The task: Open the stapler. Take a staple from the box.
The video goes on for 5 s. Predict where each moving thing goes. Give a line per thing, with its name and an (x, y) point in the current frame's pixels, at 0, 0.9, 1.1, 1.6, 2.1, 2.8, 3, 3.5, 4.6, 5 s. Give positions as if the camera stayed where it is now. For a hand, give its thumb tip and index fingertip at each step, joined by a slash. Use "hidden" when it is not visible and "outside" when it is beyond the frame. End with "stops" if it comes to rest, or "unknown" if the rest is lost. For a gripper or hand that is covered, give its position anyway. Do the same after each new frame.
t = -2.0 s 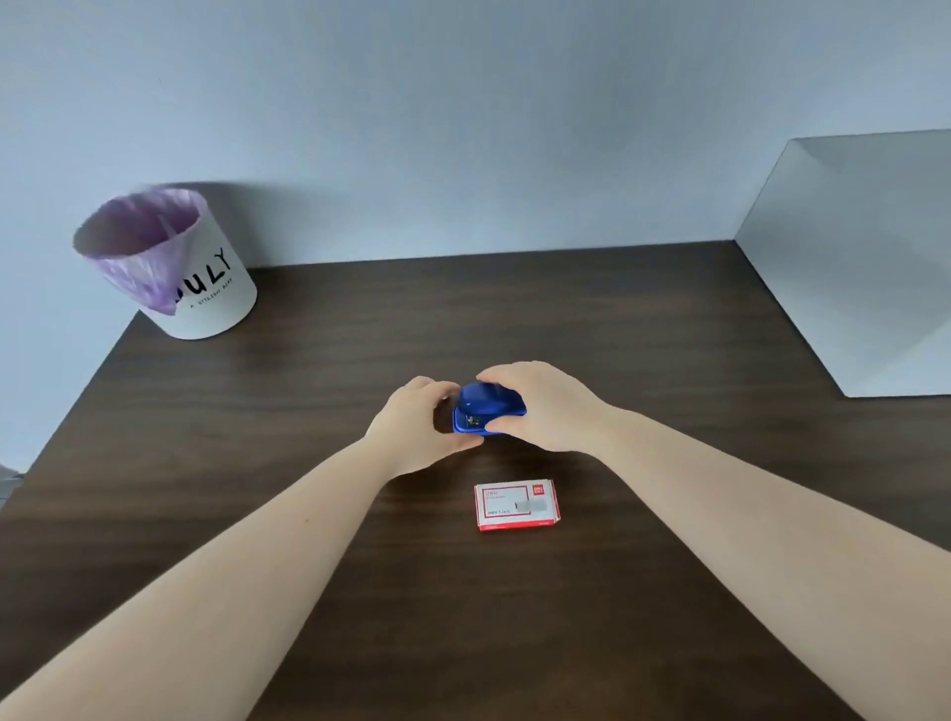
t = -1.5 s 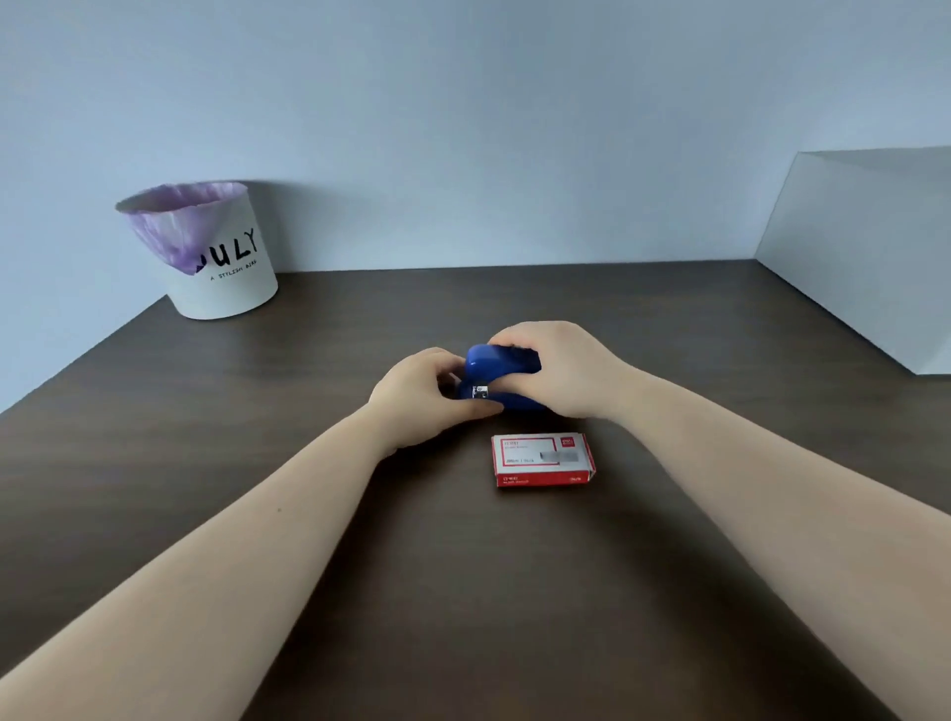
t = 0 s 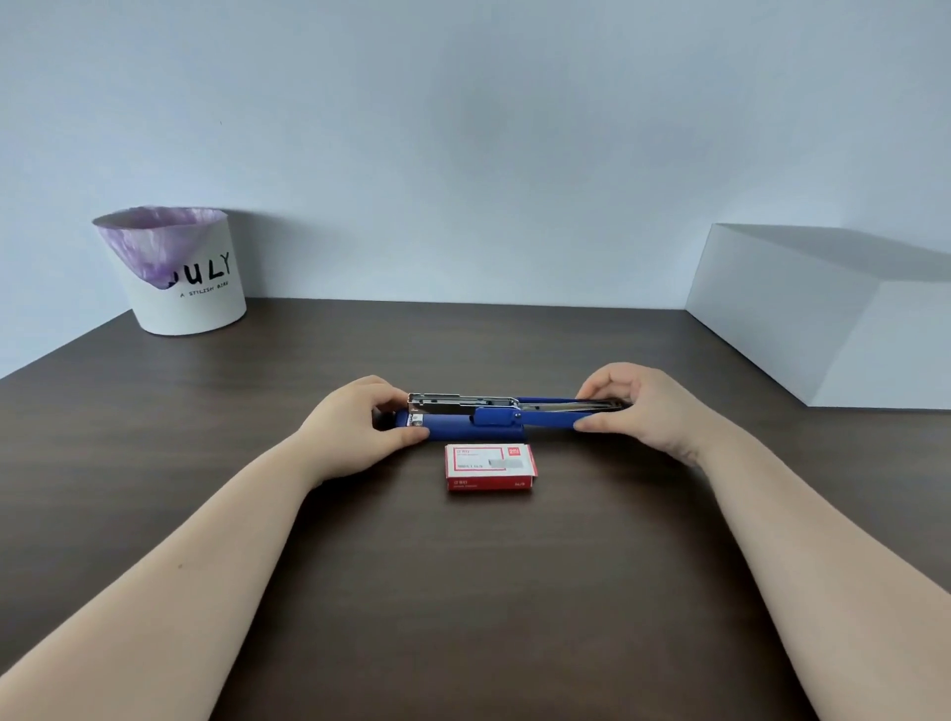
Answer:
red and white staple box: (490, 465) (493, 466) (487, 454) (474, 428) (474, 431) (469, 459) (468, 460) (468, 468) stops
small strip of metal staples: hidden hidden hidden hidden hidden (525, 473) (526, 476) (553, 426) (519, 422) (550, 388)
left hand: (425, 427)/(414, 405) (494, 496)/(482, 438) (486, 485)/(466, 443) (461, 459)/(464, 413) (457, 455)/(463, 406) (456, 484)/(465, 437) (457, 482)/(463, 439) (456, 488)/(455, 449) (471, 504)/(467, 451) (471, 509)/(468, 442)
right hand: (575, 430)/(581, 405) (523, 489)/(513, 445) (518, 475)/(515, 433) (547, 462)/(557, 427) (543, 477)/(547, 441) (527, 465)/(524, 466) (523, 468)/(522, 473) (556, 408)/(558, 422) (523, 423)/(519, 419) (553, 391)/(550, 381)

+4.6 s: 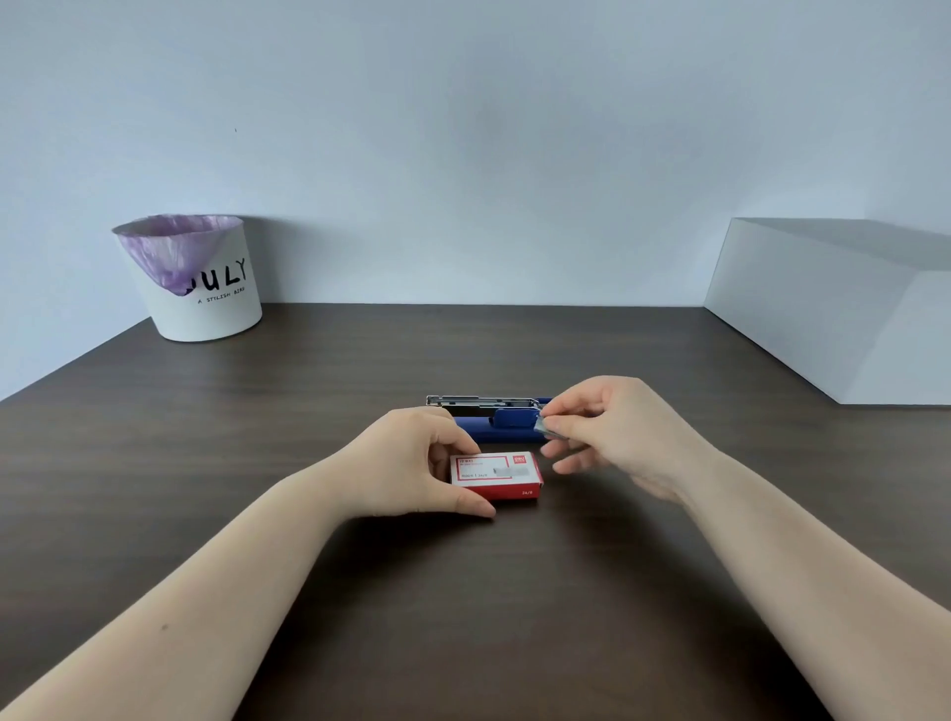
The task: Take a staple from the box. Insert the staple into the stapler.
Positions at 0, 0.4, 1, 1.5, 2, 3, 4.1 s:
blue stapler: (493, 418) (493, 418) (493, 418) (481, 421) (480, 421) (479, 421) (469, 422)
small strip of metal staples: (542, 424) (573, 388) (534, 359) (487, 386) (489, 395) (485, 394) (458, 399)
left hand: (496, 508)/(489, 454) (496, 514)/(491, 444) (437, 417)/(427, 395) (432, 436)/(431, 409) stops
right hand: (546, 425)/(542, 421) (576, 392)/(573, 381) (542, 362)/(542, 351) (485, 383)/(473, 376) (487, 395)/(471, 381) (482, 397)/(468, 384) (481, 391)/(483, 409)

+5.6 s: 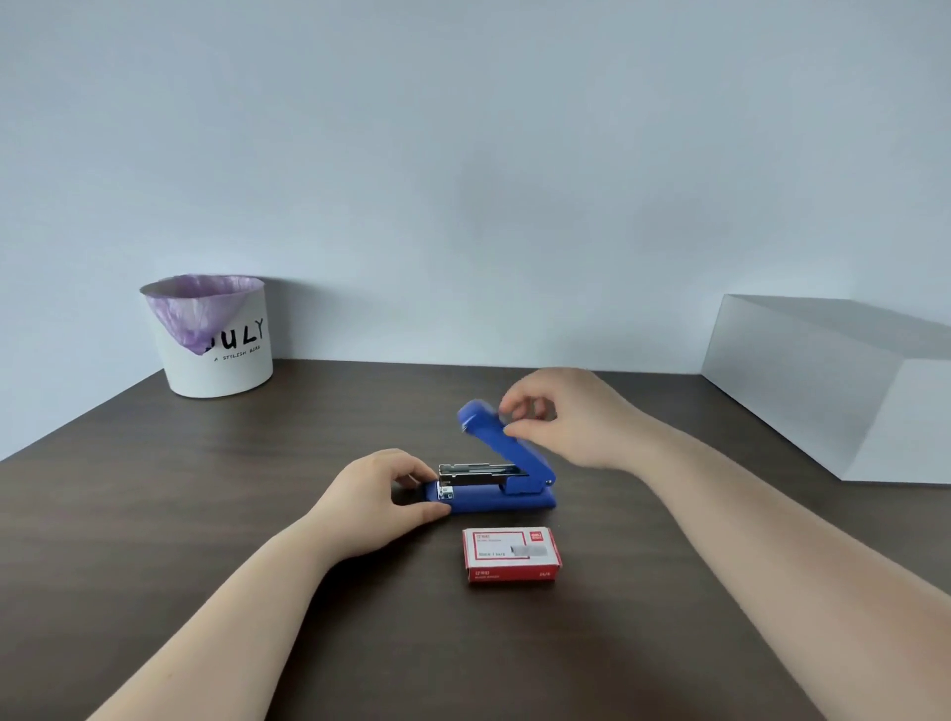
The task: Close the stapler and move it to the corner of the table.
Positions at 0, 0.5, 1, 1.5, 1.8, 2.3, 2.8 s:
blue stapler: (501, 477) (488, 478) (537, 470) (709, 442) (730, 416) (721, 385) (717, 378)
left hand: (448, 506)/(441, 478) (448, 502)/(440, 475) (444, 490)/(438, 468) (596, 419)/(585, 427) (635, 409)/(625, 419) (650, 405)/(641, 414) (661, 407)/(652, 417)
right hand: (506, 424)/(496, 407) (487, 472)/(476, 444) (564, 470)/(564, 461) (722, 451)/(739, 453) (741, 422)/(759, 432) (735, 391)/(736, 390) (737, 398)/(734, 395)

